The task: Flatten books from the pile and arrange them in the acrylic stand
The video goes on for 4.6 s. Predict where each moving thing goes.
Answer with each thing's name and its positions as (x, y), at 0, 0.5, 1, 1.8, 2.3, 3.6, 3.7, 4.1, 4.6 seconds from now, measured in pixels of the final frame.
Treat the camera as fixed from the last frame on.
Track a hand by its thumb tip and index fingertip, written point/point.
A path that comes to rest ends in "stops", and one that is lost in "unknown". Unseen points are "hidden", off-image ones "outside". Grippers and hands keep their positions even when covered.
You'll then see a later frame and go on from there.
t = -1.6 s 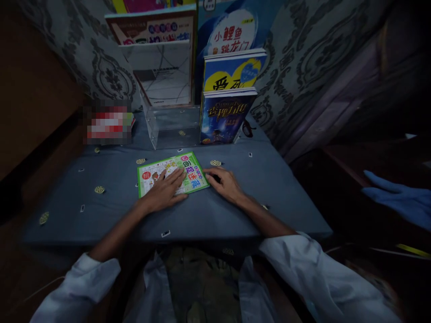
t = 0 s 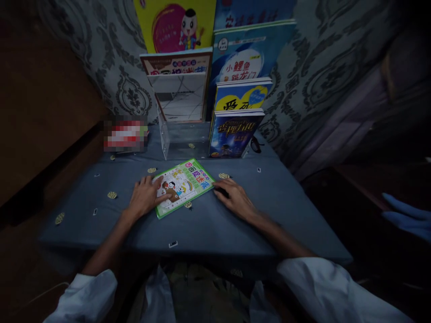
green-bordered children's picture book: (183, 188) (198, 190) stops
left hand: (168, 193)/(162, 178) (187, 194)/(180, 185) (186, 171)/(186, 164) (202, 170)/(207, 164) (209, 170)/(220, 165) (211, 186)/(221, 179) (211, 189)/(222, 182) (210, 198)/(224, 192) (209, 219)/(228, 210)
right hand: (215, 191)/(208, 186) (213, 181)/(210, 172) (206, 178)/(204, 169) (207, 178)/(205, 169) (211, 179)/(209, 172) (216, 195)/(209, 190) (216, 197)/(209, 192) (217, 211)/(208, 201) (220, 235)/(210, 218)

